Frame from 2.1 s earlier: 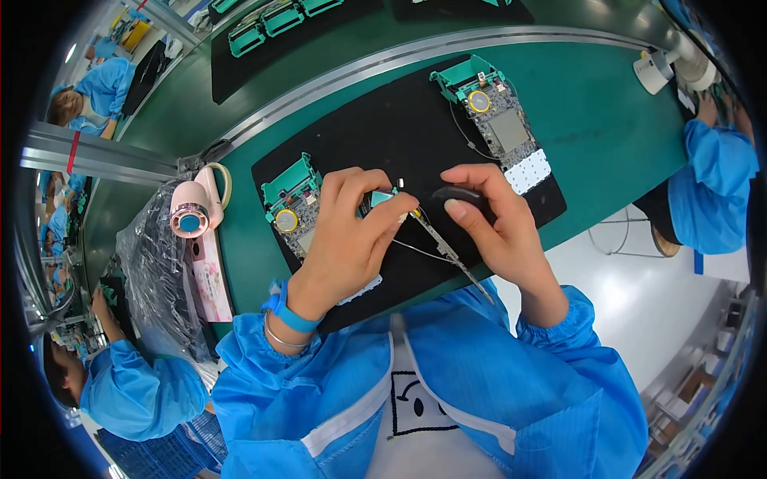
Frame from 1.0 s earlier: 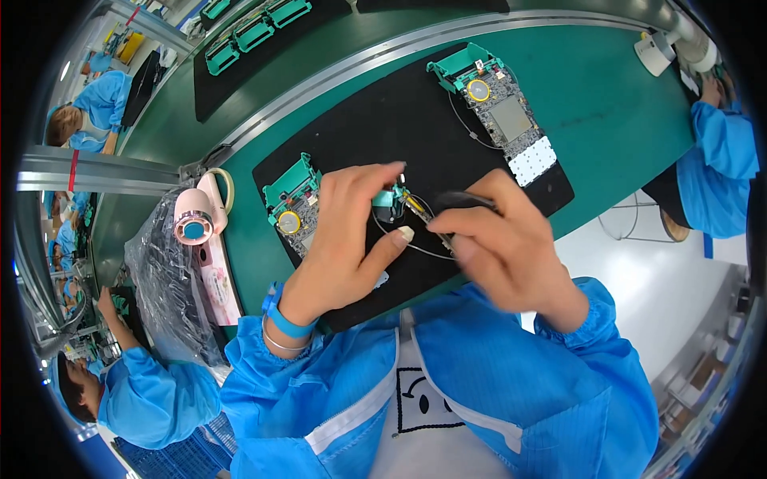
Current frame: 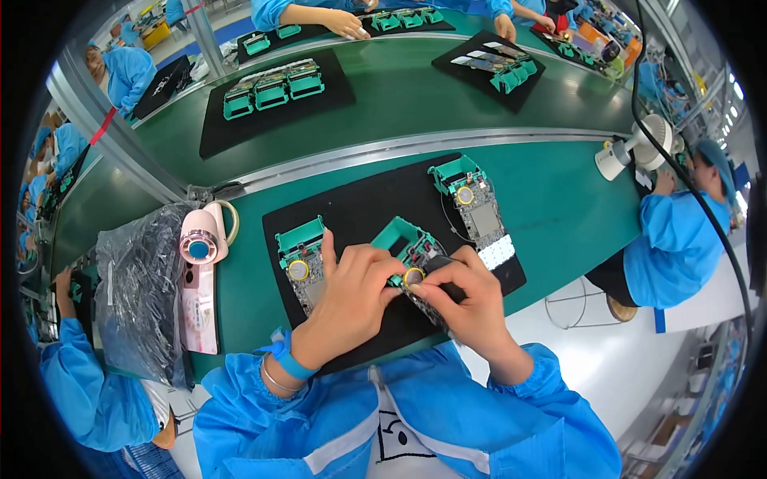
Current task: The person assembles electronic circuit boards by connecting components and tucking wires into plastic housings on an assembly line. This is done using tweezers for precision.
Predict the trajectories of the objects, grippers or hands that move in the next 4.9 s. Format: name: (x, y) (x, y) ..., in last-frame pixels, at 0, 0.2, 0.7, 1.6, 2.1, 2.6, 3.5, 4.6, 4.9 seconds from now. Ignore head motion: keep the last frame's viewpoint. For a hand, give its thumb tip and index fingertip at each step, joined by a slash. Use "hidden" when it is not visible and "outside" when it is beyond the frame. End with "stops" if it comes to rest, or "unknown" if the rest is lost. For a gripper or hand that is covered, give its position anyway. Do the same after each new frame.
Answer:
circuit board with green housing: (425, 284) (421, 267) (417, 273) (419, 273) (419, 268) (420, 268) (423, 275) (401, 268) (403, 265)
small black pry tool: (441, 265) (439, 269) (433, 278) (440, 291) (426, 302) (428, 302) (451, 289) (464, 282) (456, 284)
left hand: (391, 290)/(399, 264) (383, 283)/(386, 249) (392, 288)/(401, 308) (395, 288)/(402, 303) (395, 290)/(399, 309) (398, 290)/(404, 307) (404, 291)/(404, 311) (386, 273)/(382, 291) (394, 277)/(388, 288)
right hand: (418, 290)/(427, 283) (416, 289)/(424, 285) (417, 301)/(421, 295) (426, 288)/(431, 274) (411, 293)/(414, 282) (411, 291)/(415, 282) (428, 303)/(437, 303) (460, 284)/(459, 268) (453, 285)/(439, 282)

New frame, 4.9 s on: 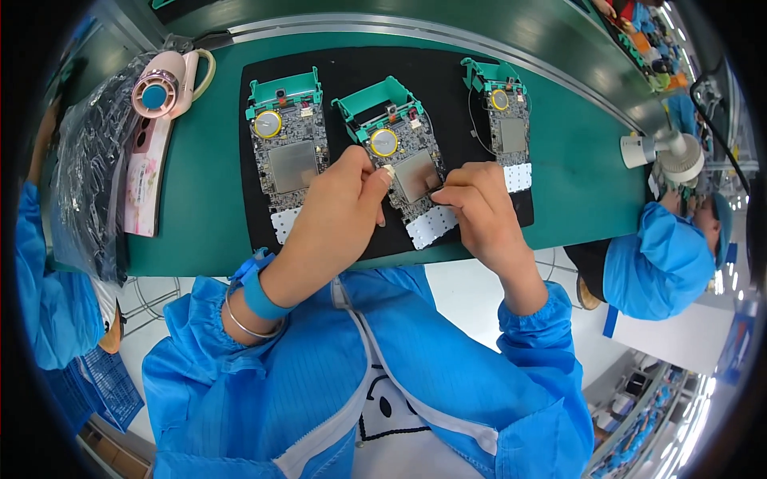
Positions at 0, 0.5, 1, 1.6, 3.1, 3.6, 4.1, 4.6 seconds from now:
small black pry tool: (459, 203) (443, 201) (426, 198) (477, 157) (444, 161) (443, 162) (445, 163) (460, 166)
left hand: (386, 173)/(374, 187) (393, 174)/(374, 188) (385, 179)/(383, 193) (394, 169)/(382, 158) (409, 133)/(409, 131) (421, 135)/(422, 124) (422, 133)/(424, 120) (413, 133)/(426, 116)
right hand: (453, 205)/(440, 195) (432, 229)/(415, 214) (413, 198)/(418, 183) (472, 149)/(477, 141) (428, 148)/(431, 145) (425, 149)/(431, 146) (427, 152)/(434, 147) (424, 140)/(432, 134)

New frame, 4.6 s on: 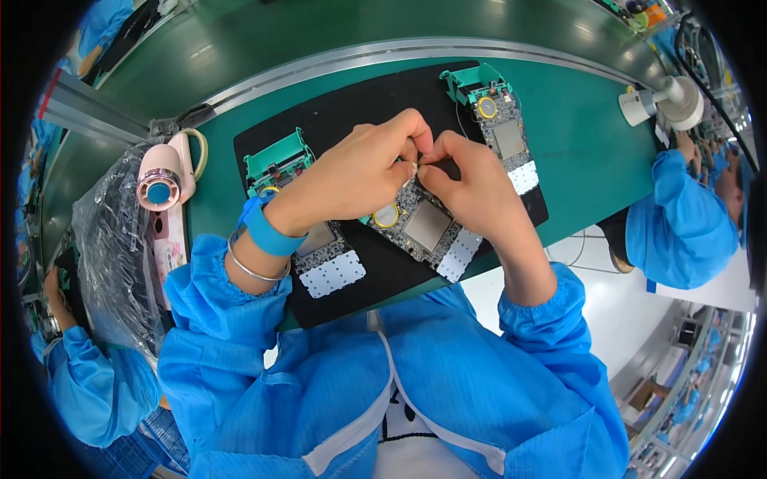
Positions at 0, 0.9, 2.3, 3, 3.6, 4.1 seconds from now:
circuit board with green housing: (413, 213) (312, 202) stops
circuit board with green housing: (501, 126) (457, 176) (456, 194) (441, 177) (464, 202) (462, 206)
small black pry tool: (465, 188) (491, 185) (498, 233) (457, 172) (470, 170) (475, 178)
left hand: (412, 169)/(420, 150) (394, 255)/(392, 237) (427, 251)/(440, 226) (414, 200)/(433, 148) (416, 193)/(424, 160) (408, 201)/(433, 177)
right hand: (425, 171)/(431, 162) (486, 171)/(479, 168) (464, 258)/(474, 226) (434, 180)/(445, 169) (460, 178)/(453, 156) (466, 183)/(464, 160)

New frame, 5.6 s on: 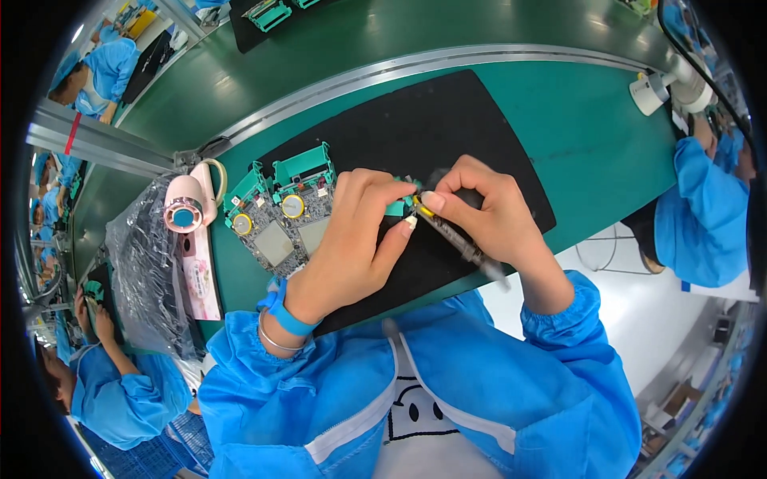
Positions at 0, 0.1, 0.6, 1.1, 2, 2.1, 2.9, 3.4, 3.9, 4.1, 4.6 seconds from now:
circuit board with green housing: (443, 226) (448, 226) (447, 208) (451, 205) (451, 205) (452, 204) (457, 208) (458, 208) (455, 206) (444, 203) (443, 203)
small black pry tool: (453, 188) (459, 187) (468, 206) (472, 203) (461, 245) (468, 241) (489, 222) (476, 253) (475, 247) (508, 219) (498, 222)
left hand: (404, 227)/(411, 188) (408, 230)/(415, 193) (419, 237)/(423, 247) (426, 232)/(433, 257) (429, 231)/(436, 247) (429, 231)/(436, 247) (438, 233)/(437, 255) (442, 232)/(439, 249) (436, 224)/(430, 242) (425, 215)/(421, 231) (438, 218)/(426, 234)
right hand: (431, 204)/(443, 200) (439, 213)/(451, 206) (450, 234)/(454, 228) (448, 235)/(457, 227) (446, 231)/(454, 220) (447, 231)/(456, 220) (460, 240)/(473, 239) (461, 241)/(469, 227) (463, 241)/(466, 225) (498, 224)/(500, 210) (491, 241)/(476, 239)

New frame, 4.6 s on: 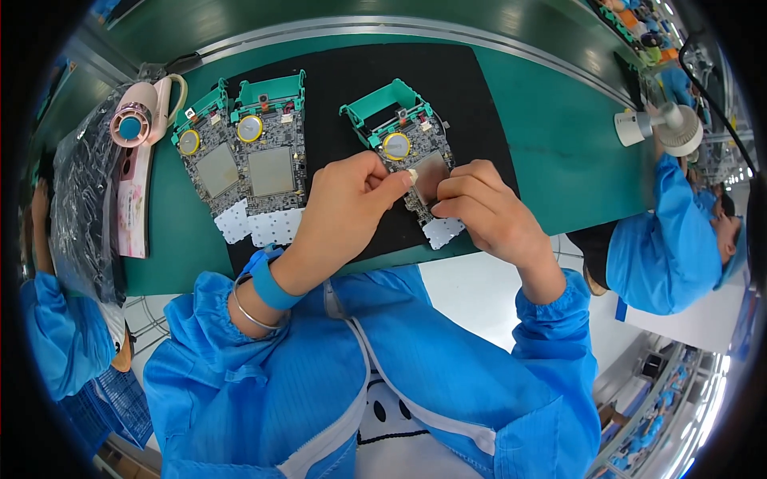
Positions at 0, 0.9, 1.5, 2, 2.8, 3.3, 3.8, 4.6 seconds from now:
circuit board with green housing: (418, 162) (417, 157) (414, 147) (410, 139) (415, 153) (429, 171) (415, 177) (414, 180)
small black pry tool: (470, 196) (450, 196) (429, 177) (419, 171) (440, 175) (477, 155) (454, 165) (452, 154)
left hand: (407, 178)/(388, 194) (399, 179)/(393, 196) (382, 160)/(386, 191) (385, 163)/(386, 190) (383, 161)/(385, 190) (408, 135)/(405, 127) (407, 137)/(412, 130) (414, 138)/(422, 124)
right hand: (457, 216)/(444, 208) (426, 194)/(437, 174) (409, 170)/(421, 154) (398, 166)/(409, 149) (420, 164)/(428, 151) (477, 143)/(476, 134) (437, 155)/(444, 142) (437, 142)/(445, 141)

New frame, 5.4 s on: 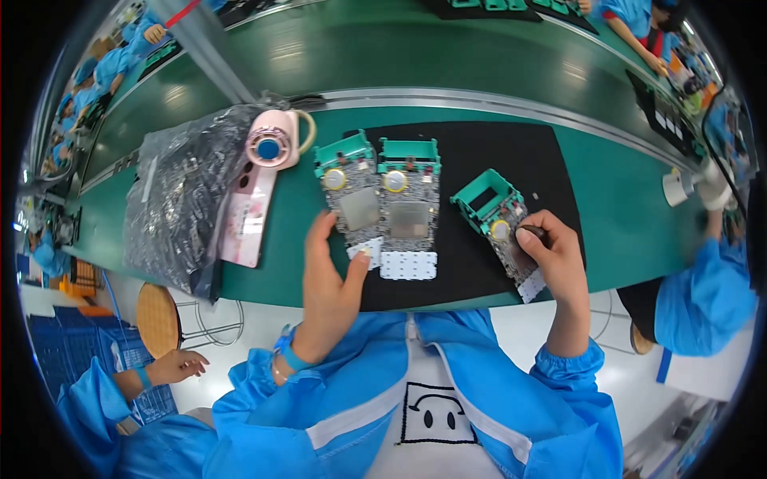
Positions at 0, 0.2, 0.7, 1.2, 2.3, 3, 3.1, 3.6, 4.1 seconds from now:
circuit board with green housing: (409, 206) (409, 206) (409, 206) (469, 183) (517, 158) stops
circuit board with green housing: (507, 234) (501, 195) (554, 166) stops
circuit board with green housing: (355, 195) (367, 191) (378, 181) (398, 198) (448, 235) stops
small black pry tool: (535, 235) (527, 200) (585, 258) hidden (482, 235) (486, 229) (488, 229) (488, 220) hidden
left hand: (361, 254)/(336, 215) (381, 256)/(345, 206) (405, 304)/(368, 207) (400, 308)/(396, 239) (458, 205)/(466, 197) (464, 199)/(470, 192) (465, 198)/(470, 193) (464, 198)/(468, 192) (465, 193)/(479, 176)
right hand: (522, 229)/(521, 230) (519, 195)/(514, 194) (584, 247)/(582, 250) (453, 280)/(459, 271) (472, 226)/(482, 214) (475, 219)/(486, 207) (475, 220)/(486, 208) (480, 211)/(485, 207) (481, 199)/(483, 195)

